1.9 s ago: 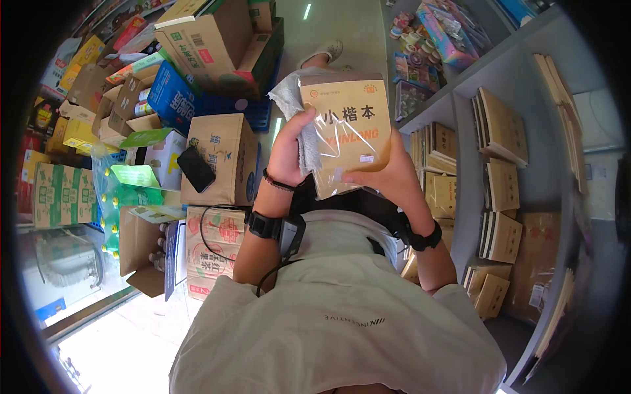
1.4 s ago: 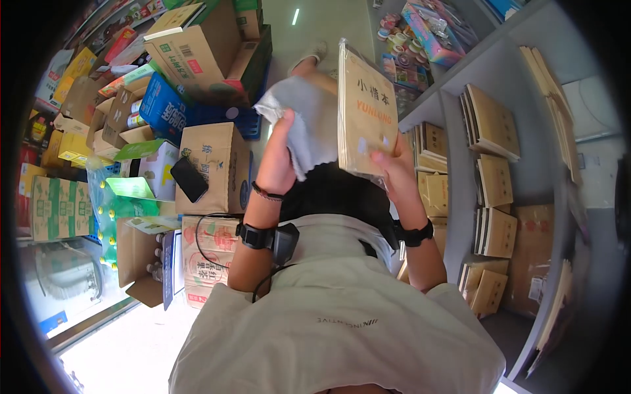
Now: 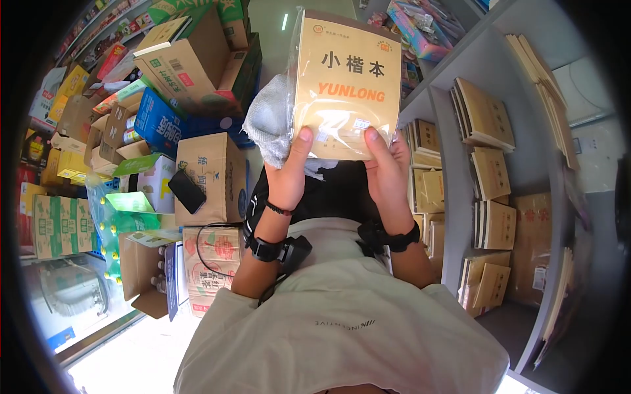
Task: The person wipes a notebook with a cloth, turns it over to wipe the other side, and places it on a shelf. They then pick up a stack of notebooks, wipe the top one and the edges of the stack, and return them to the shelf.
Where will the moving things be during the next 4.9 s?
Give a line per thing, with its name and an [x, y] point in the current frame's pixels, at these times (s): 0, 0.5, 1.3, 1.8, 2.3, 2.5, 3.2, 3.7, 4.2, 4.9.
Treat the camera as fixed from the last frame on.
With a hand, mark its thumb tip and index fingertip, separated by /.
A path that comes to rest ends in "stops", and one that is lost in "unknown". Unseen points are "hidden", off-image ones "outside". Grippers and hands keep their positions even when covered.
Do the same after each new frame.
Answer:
plastic-wrapped tan notebook pack: [346, 87] [352, 90] [362, 92] [325, 107] [311, 156] [315, 147] [310, 126] [342, 113] [324, 152] [341, 141]
light grey cloth: [271, 120] [275, 118] [340, 110] [291, 122] [265, 104] [267, 137] [249, 136] [270, 123] [272, 100] [267, 106]
left hand: [305, 130]/[294, 110] [305, 132]/[298, 110] [352, 155]/[347, 101] [311, 159]/[326, 142] [283, 109]/[300, 106] [274, 109]/[288, 104] [256, 113]/[262, 105] [222, 123]/[264, 92] [241, 124]/[273, 102] [245, 125]/[277, 96]
right hand: [372, 132]/[369, 113] [379, 135]/[374, 117] [356, 156]/[361, 139] [338, 180]/[339, 157] [331, 211]/[329, 193] [344, 196]/[340, 179] [357, 173]/[347, 146] [387, 145]/[372, 128] [375, 152]/[369, 137] [383, 152]/[375, 140]

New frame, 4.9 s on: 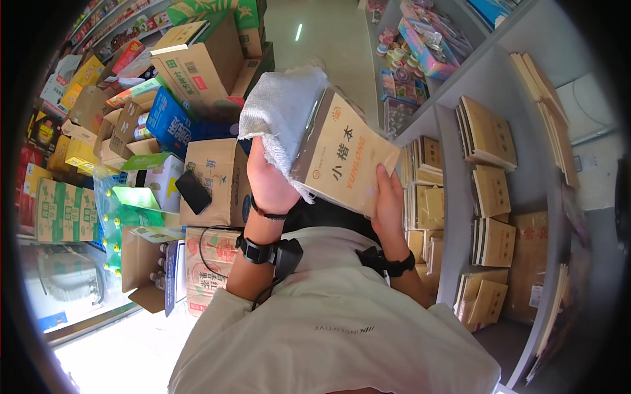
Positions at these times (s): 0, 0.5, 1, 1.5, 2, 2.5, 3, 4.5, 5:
plastic-wrapped tan notebook pack: [346, 154] [416, 144] [388, 154] [382, 170] [344, 152] [386, 155] [348, 142] [426, 157] [410, 150]
light grey cloth: [278, 116] [380, 153] [357, 139] [352, 137] [385, 155] [336, 117] [276, 120] [372, 144] [363, 142]
left hand: [257, 132]/[288, 107] [378, 182]/[390, 175] [360, 169]/[366, 129] [342, 168]/[361, 122] [385, 199]/[418, 160] [336, 143]/[336, 102] [249, 142]/[280, 117] [373, 154]/[368, 110] [366, 152]/[355, 111]
right hand: [385, 166]/[378, 155] [393, 164]/[382, 149] [401, 162]/[396, 152] [408, 172]/[404, 159] [400, 168]/[406, 149] [432, 162]/[424, 145] [398, 158]/[389, 147] [403, 169]/[384, 143] [408, 170]/[386, 137]

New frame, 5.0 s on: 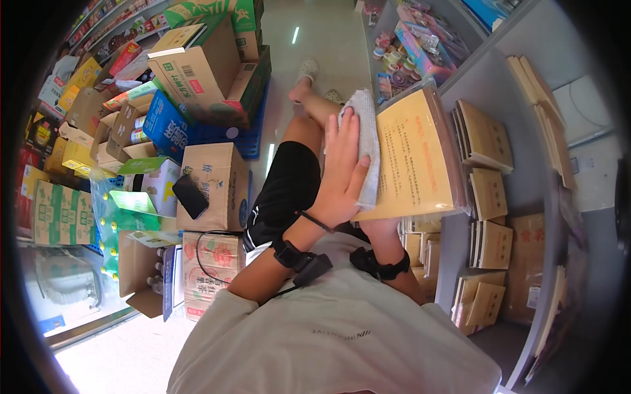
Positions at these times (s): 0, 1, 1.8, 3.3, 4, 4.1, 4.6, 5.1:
plastic-wrapped tan notebook pack: [407, 156] [415, 147] [410, 140] [376, 147] [411, 166] [414, 165] [402, 151] [385, 134]
light grey cloth: [361, 148] [375, 162] [380, 171] [384, 167] [373, 161] [377, 164] [397, 169] [372, 183]
left hand: [364, 158]/[352, 117] [389, 179]/[399, 140] [390, 190]/[406, 154] [401, 201]/[415, 157] [376, 172]/[385, 135] [382, 180]/[394, 141] [401, 204]/[409, 151] [372, 178]/[357, 130]
right hand: [405, 175]/[383, 143] [425, 169]/[399, 138] [429, 161]/[401, 136] [402, 169]/[372, 146] [414, 176]/[388, 152] [420, 180]/[393, 152] unknown

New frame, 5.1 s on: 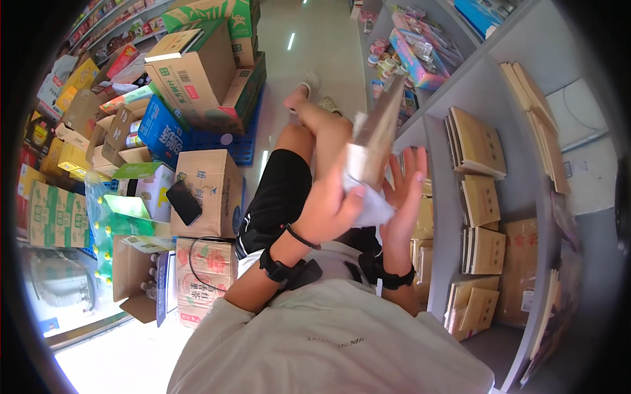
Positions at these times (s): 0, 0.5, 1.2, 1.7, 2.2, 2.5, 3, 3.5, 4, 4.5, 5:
plastic-wrapped tan notebook pack: [376, 143] [336, 136] [352, 139] [346, 144] [370, 160] [371, 173] [391, 184] [404, 170] [382, 199] [375, 223] [379, 195]
light grey cloth: [363, 192] [318, 185] [329, 183] [319, 181] [278, 144] [344, 153] [352, 148] [355, 155] [351, 152] [339, 168] [309, 172]
left hand: [362, 187]/[349, 140] [281, 149]/[300, 137] [304, 152]/[312, 135] [299, 150]/[308, 133] [252, 148]/[267, 129] [350, 173]/[356, 139] [350, 170]/[359, 132] [366, 191]/[383, 153] [374, 215]/[393, 174] [339, 168]/[351, 133] [310, 148]/[321, 144]
right hand: [419, 172]/[418, 150] [422, 181]/[408, 153] [404, 183]/[384, 157] [397, 178]/[380, 157] [394, 180]/[391, 162] [371, 191]/[378, 169] [408, 212]/[416, 177] [413, 199]/[422, 169] [378, 234]/[380, 199] [391, 277]/[392, 234] [401, 243]/[406, 204]

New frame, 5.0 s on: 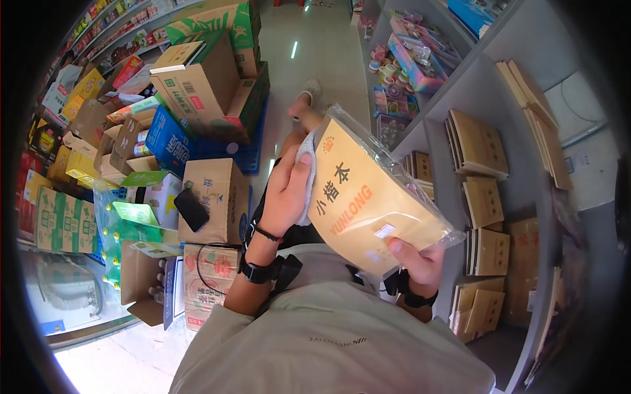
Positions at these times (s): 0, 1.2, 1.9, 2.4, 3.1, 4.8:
plastic-wrapped tan notebook pack: [373, 197] [344, 198] [342, 211] [340, 192] [317, 188] [358, 154]
light grey cloth: [307, 177] [281, 159] [285, 159] [271, 158] [323, 128] [317, 225]
left hand: [307, 155]/[318, 151] [275, 148]/[290, 147] [266, 146]/[287, 141] [251, 141]/[274, 134] [266, 180]/[292, 160] [359, 209]/[357, 171]
right hand: [395, 243]/[399, 206] [369, 237]/[381, 190] [371, 239]/[375, 192] [378, 222]/[384, 186] [360, 193]/[352, 184] [402, 188]/[408, 173]

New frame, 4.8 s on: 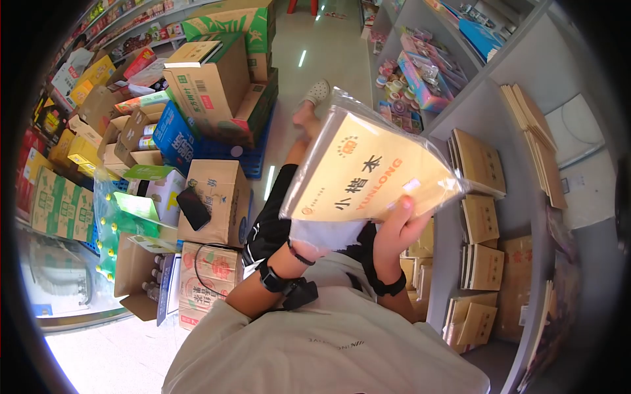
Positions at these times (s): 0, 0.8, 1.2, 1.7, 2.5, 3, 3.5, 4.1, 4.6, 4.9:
plastic-wrapped tan notebook pack: [370, 165] [344, 174] [353, 181] [349, 184] [319, 207] [355, 210] [388, 167] [322, 153] [354, 155] [405, 178]
light grey cloth: [325, 230] [308, 204] [278, 168] [286, 178] [355, 209] [313, 180] [318, 181] [289, 191] [325, 187] [368, 184]
left hand: [366, 217]/[367, 182] [290, 177]/[322, 161] [252, 167]/[282, 143] [262, 142]/[279, 139] [348, 183]/[351, 195] [300, 150]/[299, 162] [291, 154]/[309, 148] [263, 161]/[285, 138] [310, 166]/[314, 148] [371, 212]/[365, 184]
right hand: [408, 200]/[415, 186] [368, 221]/[364, 203] [380, 223]/[376, 210] [376, 219]/[379, 206] [354, 229]/[358, 208] [386, 224]/[388, 212] [420, 214]/[420, 200] [349, 221]/[369, 194] [382, 191]/[405, 171] [380, 187]/[368, 169]

